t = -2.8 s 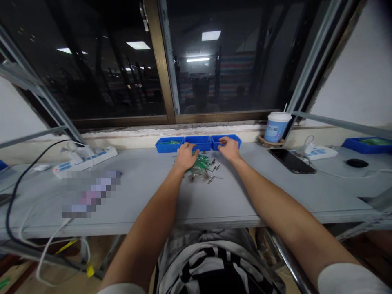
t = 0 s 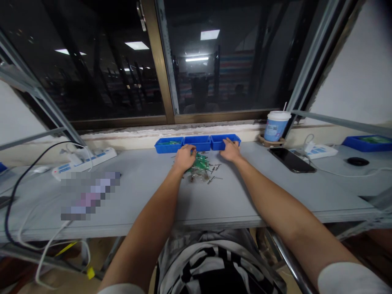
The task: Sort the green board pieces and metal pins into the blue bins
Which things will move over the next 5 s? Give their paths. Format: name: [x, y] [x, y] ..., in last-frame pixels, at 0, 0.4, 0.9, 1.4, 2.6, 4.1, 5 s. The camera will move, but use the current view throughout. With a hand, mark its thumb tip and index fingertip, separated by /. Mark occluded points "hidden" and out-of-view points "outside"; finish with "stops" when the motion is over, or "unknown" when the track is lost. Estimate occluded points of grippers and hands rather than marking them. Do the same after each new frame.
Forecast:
metal pin: hidden hidden [212, 154] [204, 150] hidden hidden hidden
metal pin: hidden hidden hidden hidden [217, 168] [203, 150] hidden
left hand: [195, 151]/[197, 149] [194, 151]/[196, 150] [196, 152]/[197, 151] [204, 154]/[205, 153] [195, 153]/[196, 151] [202, 152]/[203, 154] [196, 152]/[196, 147]
right hand: [220, 152]/[223, 140] [216, 162]/[213, 159] [214, 158]/[213, 159] [204, 149]/[204, 149] [219, 153]/[219, 140] [202, 149]/[206, 154] [216, 154]/[219, 140]

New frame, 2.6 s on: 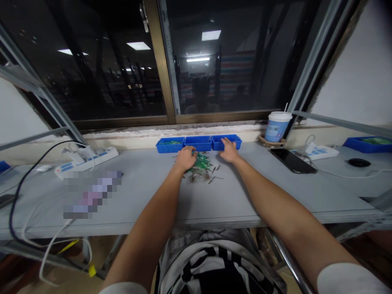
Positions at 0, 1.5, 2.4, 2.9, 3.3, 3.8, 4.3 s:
metal pin: [217, 168] [204, 150] hidden hidden hidden hidden hidden
metal pin: hidden hidden [218, 168] [215, 168] [208, 155] [204, 148] [204, 151]
left hand: [196, 153]/[197, 150] [203, 152]/[204, 154] [196, 152]/[197, 147] [197, 153]/[198, 149] [200, 154]/[201, 150] [205, 153]/[206, 148] [202, 151]/[203, 155]
right hand: [220, 153]/[220, 140] [203, 149]/[207, 154] [217, 154]/[220, 140] [216, 171]/[216, 168] [210, 159]/[211, 159] [203, 148]/[207, 149] [204, 151]/[208, 151]

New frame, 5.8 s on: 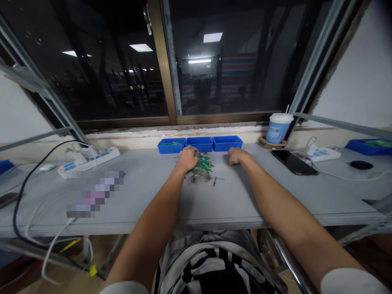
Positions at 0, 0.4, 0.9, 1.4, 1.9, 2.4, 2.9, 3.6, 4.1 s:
metal pin: [214, 181] [214, 181] [214, 181] [214, 181] [214, 181] [214, 182] [214, 175] [211, 156] [211, 153]
left hand: [197, 153]/[199, 154] [201, 154]/[202, 153] [206, 154]/[206, 156] [207, 155]/[205, 153] [199, 153]/[200, 149] stops
right hand: [232, 163]/[228, 161] [213, 159]/[209, 158] [205, 150]/[208, 154] [209, 150]/[210, 151] [224, 150]/[226, 139] [216, 182]/[213, 176] [218, 181]/[215, 178] [210, 157]/[212, 159] [211, 155]/[211, 155]

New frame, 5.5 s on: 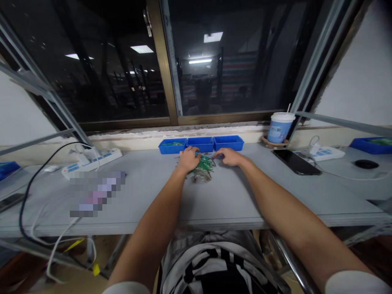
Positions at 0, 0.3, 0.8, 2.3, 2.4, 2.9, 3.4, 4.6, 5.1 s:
green board piece: hidden hidden hidden hidden hidden [205, 160] [208, 150] hidden hidden
left hand: [200, 154]/[200, 151] [200, 154]/[200, 152] [201, 156]/[201, 153] [199, 157]/[192, 158] [200, 160]/[192, 160] [195, 156]/[191, 159] [202, 151]/[198, 148] unknown
right hand: [226, 161]/[213, 158] [220, 162]/[214, 163] [217, 163]/[216, 165] [220, 153]/[218, 147] [212, 158]/[211, 158] [202, 164]/[206, 166] [210, 146]/[211, 150] [206, 152]/[209, 150] [204, 161]/[204, 158]

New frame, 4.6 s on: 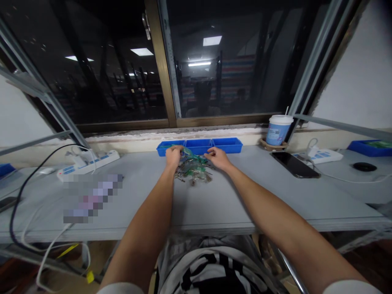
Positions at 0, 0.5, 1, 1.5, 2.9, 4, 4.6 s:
right hand: [205, 155]/[207, 153] [202, 163]/[202, 161] [196, 172]/[196, 163] [205, 160]/[201, 158] [222, 156]/[223, 143] [210, 161]/[209, 162] [208, 151]/[206, 150]

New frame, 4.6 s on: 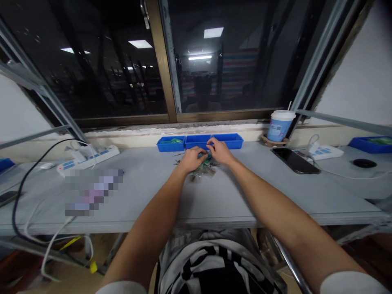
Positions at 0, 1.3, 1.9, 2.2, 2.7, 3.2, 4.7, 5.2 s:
metal pin: hidden hidden [214, 151] [208, 150] [205, 150] hidden hidden hidden
left hand: [206, 155]/[207, 154] [198, 154]/[200, 153] [199, 154]/[201, 149] [205, 154]/[206, 150] [201, 151]/[201, 151] [193, 153]/[194, 151] [195, 150]/[195, 149] [199, 156]/[202, 146]
right hand: [208, 146]/[206, 145] [211, 158]/[210, 157] [216, 149]/[215, 151] [208, 148]/[208, 154] [206, 151]/[206, 149] [223, 153]/[224, 139] [203, 154]/[204, 154] [206, 149]/[206, 148]

